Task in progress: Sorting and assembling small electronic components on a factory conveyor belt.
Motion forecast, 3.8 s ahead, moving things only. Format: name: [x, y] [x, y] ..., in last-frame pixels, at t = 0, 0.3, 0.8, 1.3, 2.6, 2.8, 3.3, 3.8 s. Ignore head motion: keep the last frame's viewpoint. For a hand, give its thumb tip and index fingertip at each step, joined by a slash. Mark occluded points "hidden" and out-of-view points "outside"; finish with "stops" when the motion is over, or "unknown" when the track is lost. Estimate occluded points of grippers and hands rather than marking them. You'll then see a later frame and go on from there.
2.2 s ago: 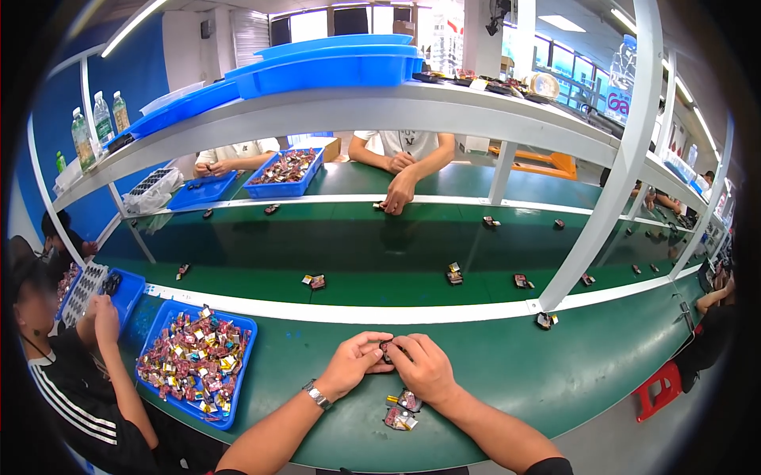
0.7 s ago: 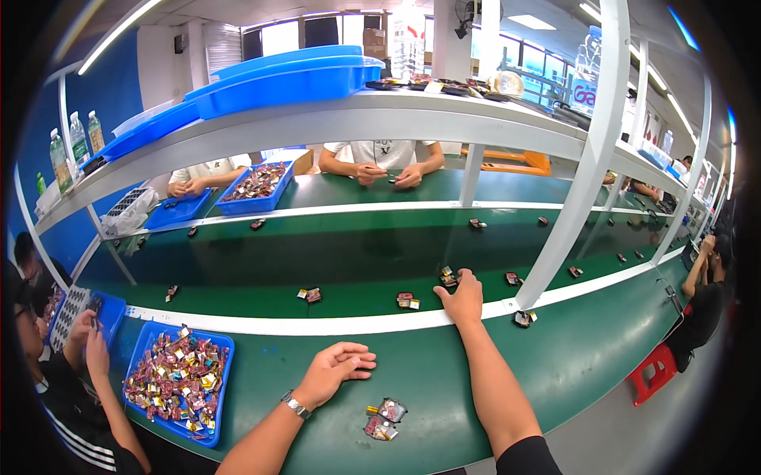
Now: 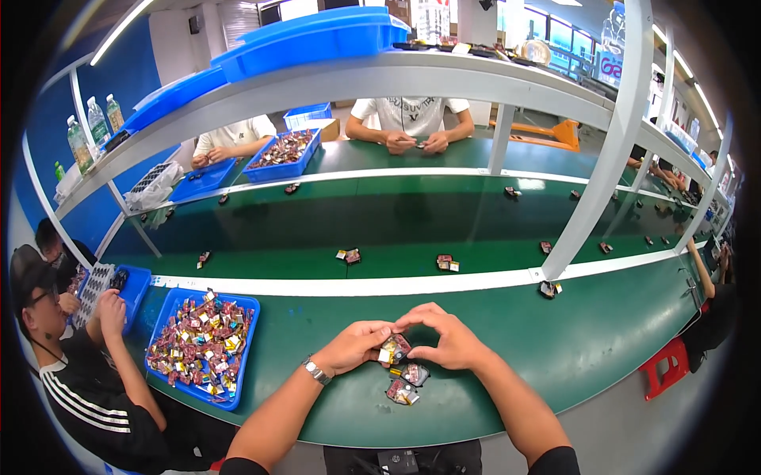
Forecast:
black casing with red circuit board: [394, 349] [386, 337] [389, 326] [389, 325] [403, 322] stops
right hand: [412, 354]/[403, 322] [407, 352]/[395, 330] [401, 339]/[400, 333] [402, 336]/[403, 331] [398, 341]/[395, 331] stops

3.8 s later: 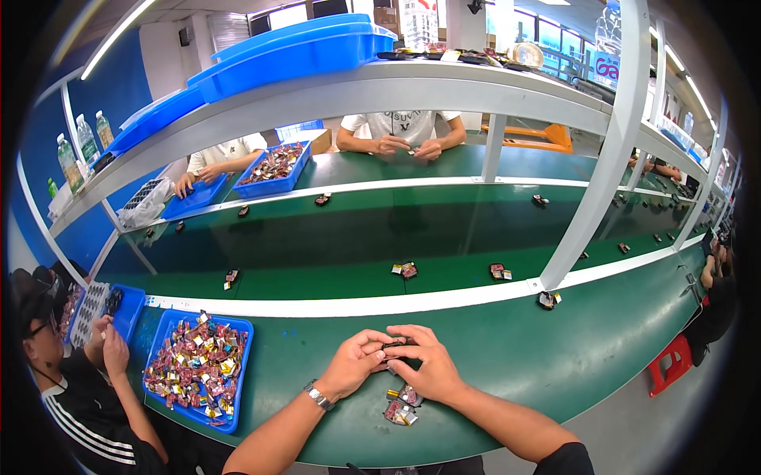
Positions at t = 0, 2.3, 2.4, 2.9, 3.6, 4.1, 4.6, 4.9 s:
black casing with red circuit board: [394, 349] [371, 351] [371, 352] [374, 353] [409, 281] [421, 283] stops
black casing with red circuit board: [407, 271] [407, 271] [407, 271] [407, 271] [407, 271] [472, 267] [356, 380] [344, 372]
left hand: [383, 353]/[388, 340] [384, 348]/[390, 336] [384, 349]/[390, 337] [386, 349]/[390, 336] [374, 338]/[375, 316] [376, 340]/[384, 329] [376, 340]/[394, 344] [381, 345]/[395, 334]
right hand: [392, 363]/[387, 351] [400, 354]/[396, 346] [399, 354]/[397, 345] [402, 352]/[397, 346] [408, 288]/[411, 271] [469, 274]/[486, 255] [406, 362]/[399, 324] [404, 360]/[394, 330]

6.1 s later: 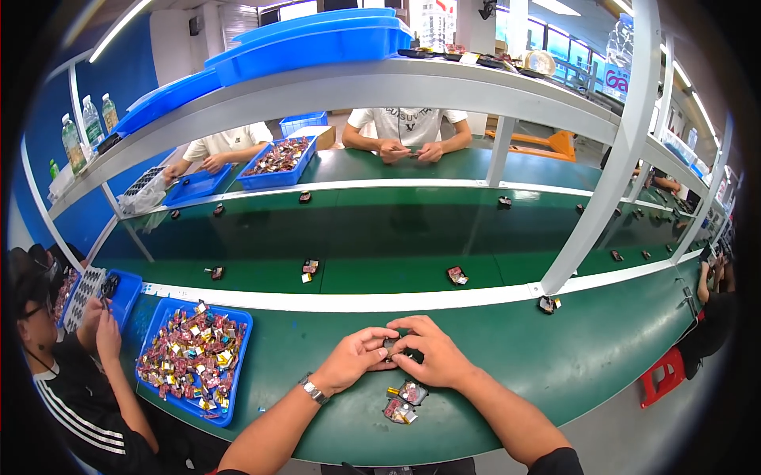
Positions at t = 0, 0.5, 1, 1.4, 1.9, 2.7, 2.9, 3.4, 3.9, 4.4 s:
black casing with red circuit board: [392, 347] [402, 345] [407, 345] [407, 344] [414, 339] [389, 341] [390, 342] [388, 343] [391, 343] [399, 346]
right hand: [399, 356]/[398, 351] [392, 355]/[391, 347] [391, 356]/[389, 347] [391, 356]/[386, 345] [393, 354]/[388, 344] [397, 350]/[391, 338] stops

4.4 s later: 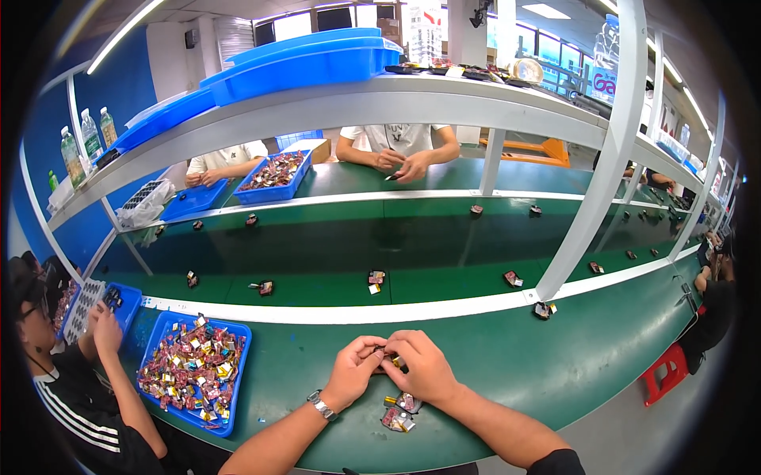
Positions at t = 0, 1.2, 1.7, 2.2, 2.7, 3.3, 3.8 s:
black casing with red circuit board: [389, 355] [422, 267] [453, 279] stops
black casing with red circuit board: [376, 280] [376, 280] [399, 282] [386, 367] [385, 360] stops
right hand: [390, 359]/[390, 348] [438, 266]/[451, 258] [404, 285]/[418, 271] [403, 373]/[397, 343] [400, 369]/[393, 353] [398, 365]/[395, 357] [397, 368]/[395, 363]

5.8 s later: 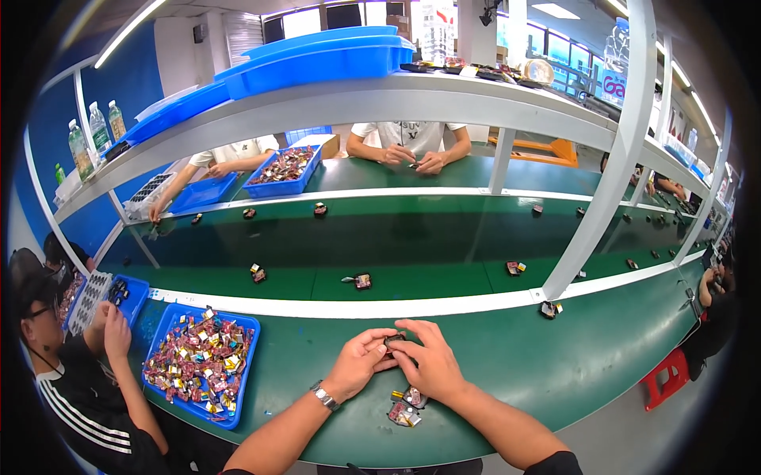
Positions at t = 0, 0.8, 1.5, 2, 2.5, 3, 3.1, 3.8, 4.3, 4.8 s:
black casing with red circuit board: [394, 344] [392, 348] [391, 347] [393, 348] [392, 344] [453, 275] [455, 275] [475, 276] stops
black casing with red circuit board: [361, 281] [361, 281] [361, 281] [361, 281] [361, 281] [361, 281] [361, 281] [394, 352] [382, 353] [381, 351]
left hand: [385, 346]/[393, 333] [387, 347]/[395, 335] [384, 346]/[395, 334] [387, 347]/[395, 336] [381, 344]/[389, 331] [383, 343]/[390, 331] [387, 348]/[396, 341] [368, 330]/[381, 334] [385, 345]/[397, 336] [385, 345]/[393, 332]
right hand: [399, 356]/[394, 345] [403, 353]/[396, 343] [407, 353]/[400, 347] [403, 352]/[400, 347] [395, 356]/[392, 342] [446, 280]/[453, 271] [446, 278]/[456, 266] [409, 346]/[411, 310] [400, 351]/[398, 340] [403, 351]/[395, 340]

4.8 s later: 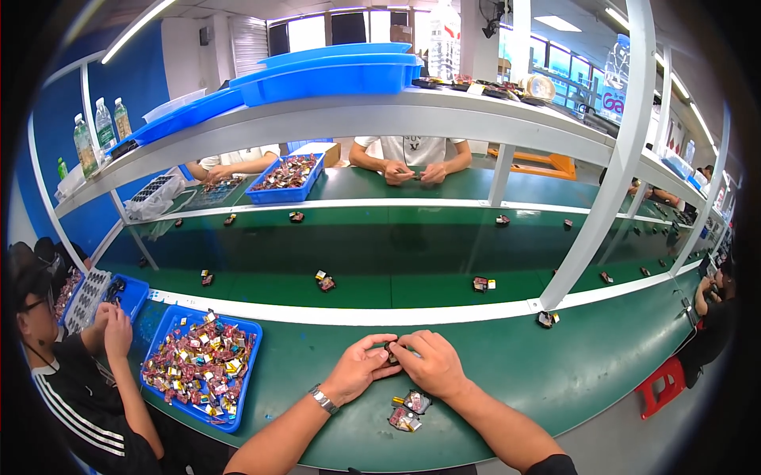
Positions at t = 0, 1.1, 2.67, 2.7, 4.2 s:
black casing with red circuit board: [392, 353] [398, 357] [401, 355] [401, 355] [416, 351]

